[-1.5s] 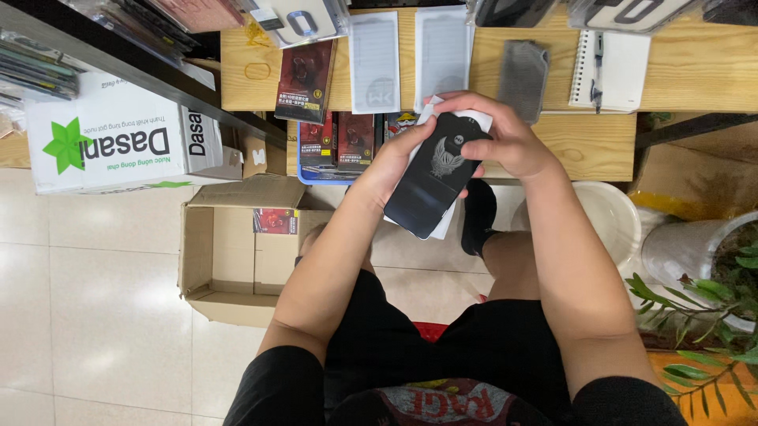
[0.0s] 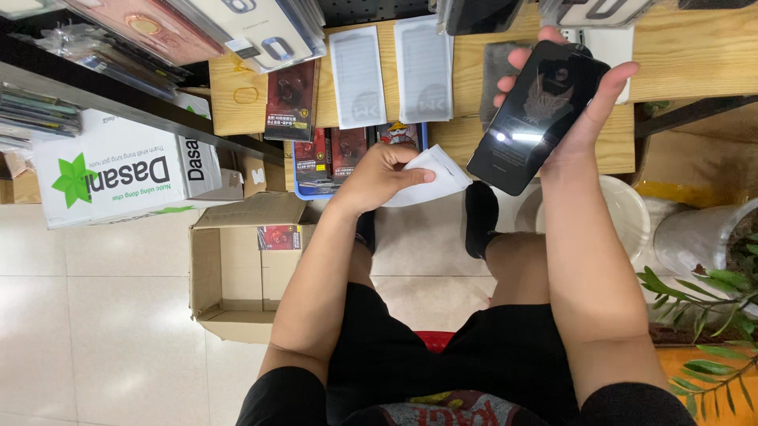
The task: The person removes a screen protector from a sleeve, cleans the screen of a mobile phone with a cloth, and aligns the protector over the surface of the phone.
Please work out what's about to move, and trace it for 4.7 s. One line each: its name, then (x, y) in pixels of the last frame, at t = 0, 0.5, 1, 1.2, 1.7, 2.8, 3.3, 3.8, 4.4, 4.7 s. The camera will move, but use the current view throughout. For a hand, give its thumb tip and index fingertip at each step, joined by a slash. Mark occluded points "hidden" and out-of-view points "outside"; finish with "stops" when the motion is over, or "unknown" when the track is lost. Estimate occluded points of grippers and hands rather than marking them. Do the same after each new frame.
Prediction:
black screen protector with eagle print: (537, 118) (532, 121) (528, 126) (523, 131) (514, 122) (473, 111) hidden hidden hidden hidden
white paper sleeve: (424, 180) (427, 186) (430, 191) (430, 192) (447, 217) (448, 191) (428, 169) (417, 167) (404, 107) (417, 109)
left hand: (434, 175)/(431, 181) (436, 180)/(428, 187) (438, 187)/(438, 187) (440, 188)/(438, 189) (459, 189)/(454, 204) (436, 144)/(432, 153) (411, 130)/(409, 139) (407, 125)/(403, 134) (369, 113)/(348, 94) (396, 116)/(377, 115)
right hand: (632, 72)/(543, 36) (624, 74)/(535, 46) (618, 78)/(528, 52) (605, 83)/(517, 58) (600, 67)/(517, 42) (528, 74)/(481, 69) (461, 102)/(437, 106) (435, 134)/(435, 125) (430, 133)/(443, 131) (435, 116)/(469, 105)

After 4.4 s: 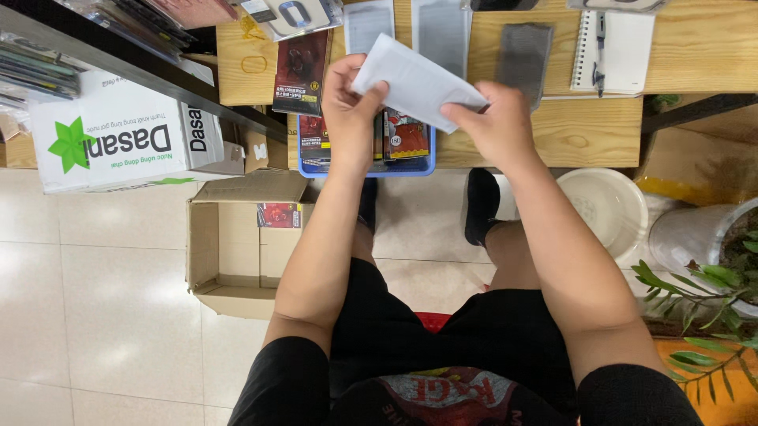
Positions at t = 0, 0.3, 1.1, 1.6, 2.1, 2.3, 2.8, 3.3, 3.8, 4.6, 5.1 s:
white paper sleeve: (419, 83) (430, 84) (440, 76) (439, 77) (415, 68) (434, 86) (440, 87) (435, 79) (439, 51) (431, 48) (417, 50)
left hand: (384, 87)/(364, 65) (412, 91)/(392, 88) (392, 77)/(383, 90) (384, 77)/(382, 77) (388, 86)/(346, 49) (412, 91)/(392, 78) (413, 87)/(399, 83) (386, 83)/(374, 62) (429, 106)/(415, 79) (442, 103)/(421, 65) (410, 110)/(428, 74)
right hand: (443, 111)/(456, 110) (450, 93)/(486, 84) (467, 84)/(488, 76) (471, 82)/(487, 79) (479, 100)/(491, 41) (451, 92)/(471, 78) (457, 86)/(479, 81) (470, 85)/(467, 78) (431, 104)/(433, 75) (448, 82)/(466, 43) (443, 141)/(431, 72)

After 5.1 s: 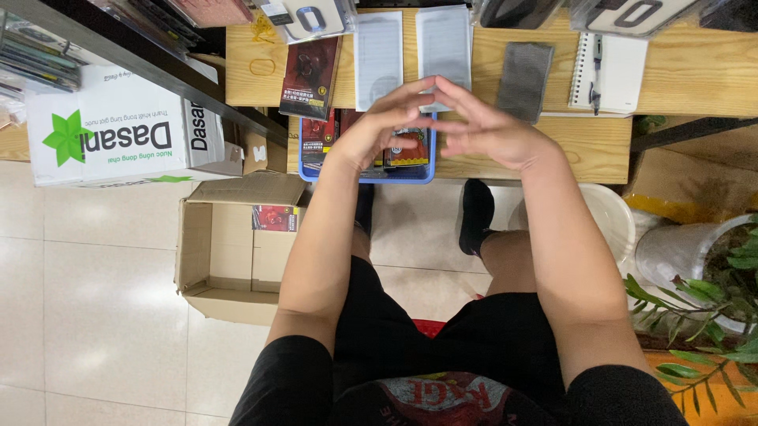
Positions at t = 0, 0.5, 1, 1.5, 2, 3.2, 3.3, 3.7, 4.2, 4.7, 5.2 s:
white paper sleeve: (378, 58) (378, 58) (378, 58) (383, 65) (380, 84) (406, 121) (403, 123) (409, 160) (456, 243) (478, 194) (511, 210)
black screen protector with eagle print: hidden hidden hidden hidden hidden hidden hidden (419, 54) (469, 131) (480, 145) (500, 131)
left hand: (419, 115)/(435, 82) (387, 90)/(360, 100) (363, 103)/(358, 107) (352, 102)/(350, 108) (366, 102)/(364, 109) (366, 81)/(445, 93) (368, 81)/(449, 100) (377, 85)/(466, 114) (432, 147)/(463, 155) (459, 154)/(480, 176) (455, 179)/(483, 183)
right hand: (447, 147)/(438, 81) (489, 68)/(506, 99) (480, 81)/(491, 103) (455, 94)/(460, 112) (445, 105)/(446, 113) (408, 162)/(415, 166) (410, 161)/(416, 164) (416, 178)/(422, 179) (512, 173)/(476, 110) (492, 145)/(488, 145) (534, 110)/(479, 103)

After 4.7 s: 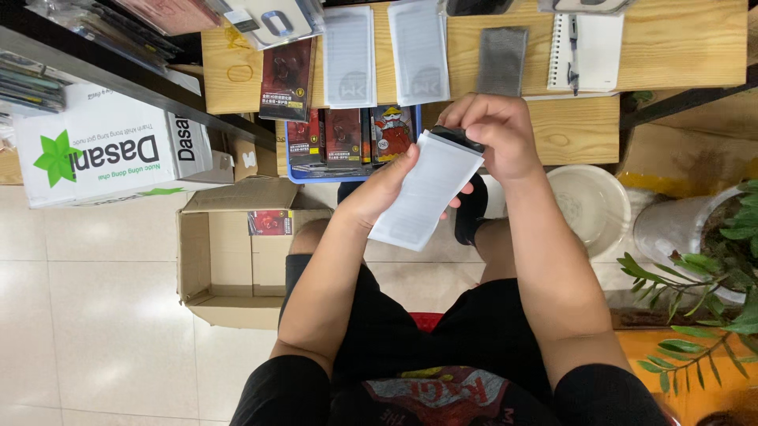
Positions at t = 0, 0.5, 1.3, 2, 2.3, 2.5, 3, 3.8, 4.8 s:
white paper sleeve: (425, 191) (437, 197) (441, 202) (442, 208) (446, 219) (436, 213) (425, 250) (406, 229) (368, 210)
black screen protector with eagle print: (456, 137) (473, 122) (480, 124) (490, 126) (511, 129) (541, 112) (449, 174) (411, 161) (352, 134)
left hand: (432, 149)/(458, 168) (433, 173)/(464, 174) (455, 180)/(474, 173) (441, 179)/(471, 172) (448, 199)/(474, 193) (439, 200)/(470, 195) (420, 152)/(480, 159) (382, 135)/(432, 143) (308, 114)/(375, 92)
right hand: (469, 137)/(467, 136) (504, 99)/(451, 95) (501, 101)/(467, 99) (509, 90)/(487, 96) (562, 68)/(527, 74) (628, 58)/(593, 52) (481, 98)/(443, 105) (447, 159)/(435, 94) (392, 216)/(364, 167)

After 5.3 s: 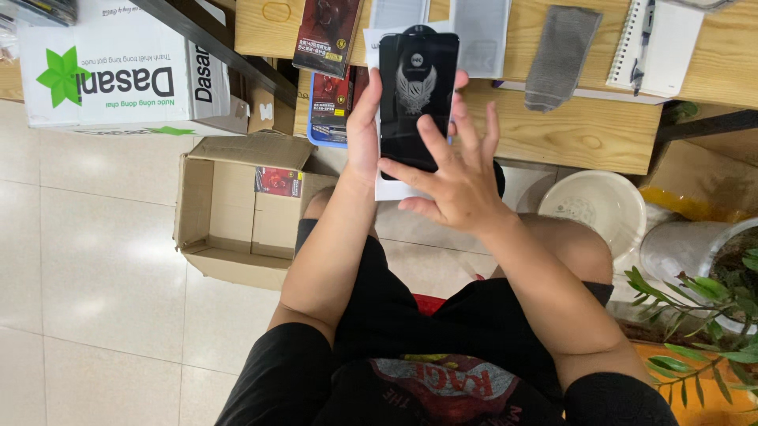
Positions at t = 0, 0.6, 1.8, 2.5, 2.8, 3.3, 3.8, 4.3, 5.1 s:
white paper sleeve: (394, 187) (433, 212) (428, 199) (401, 190) (379, 180) (383, 183) (402, 187) (435, 205) (413, 167)
black screen protector with eagle print: (416, 104) (459, 141) (439, 118) (422, 110) (389, 95) (391, 96) (403, 100) (456, 128) (399, 87)
left hand: (375, 71)/(454, 68) (445, 107)/(489, 115) (403, 78)/(472, 80) (385, 75)/(445, 71) (345, 59)/(421, 51) (345, 61)/(428, 56) (361, 59)/(436, 55) (425, 82)/(464, 87) (357, 50)/(419, 35)
right hand: (399, 209)/(378, 162) (491, 145)/(507, 66) (457, 164)/(448, 98) (402, 204)/(384, 148) (400, 233)/(370, 180) (396, 219)/(380, 166) (441, 192)/(424, 129) (503, 151)/(511, 64) (476, 147)/(436, 106)

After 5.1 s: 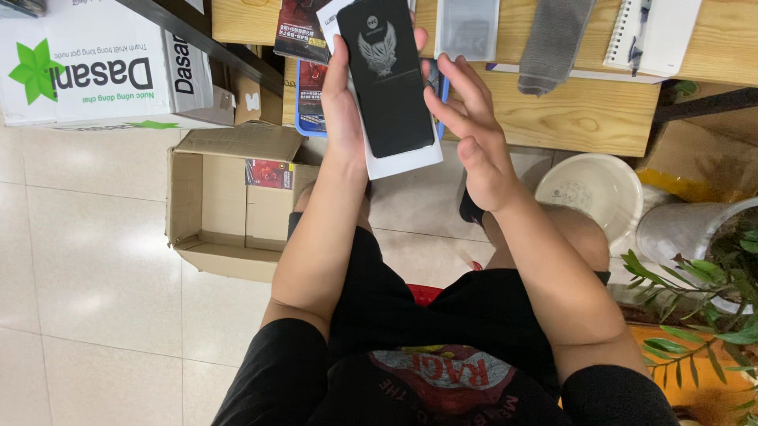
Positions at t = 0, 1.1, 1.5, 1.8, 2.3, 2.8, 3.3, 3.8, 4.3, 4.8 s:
white paper sleeve: (403, 161) (397, 132) (390, 119) (382, 108) (381, 101) (417, 113) (446, 116) (442, 114) (450, 110) (422, 91)
black screen protector with eagle print: (386, 77) (372, 67) (375, 66) (376, 69) (387, 74) (438, 117) (466, 114) (462, 118) (474, 117) (532, 109)
left hand: (339, 38)/(406, 20) (308, 39)/(371, 24) (314, 43)/(359, 34) (321, 42)/(339, 35) (340, 37)/(343, 20) (430, 69)/(427, 36) (483, 129)/(473, 56) (487, 148)/(460, 41) (487, 145)/(464, 41) (439, 79)/(426, 43)
right hand: (467, 141)/(425, 97) (466, 137)/(432, 102) (444, 150)/(422, 102) (434, 169)/(413, 112) (435, 172)/(413, 116) (458, 153)/(422, 118) (507, 125)/(459, 86) (506, 116)/(477, 67) (495, 121)/(479, 56) (621, 66)/(530, 31)

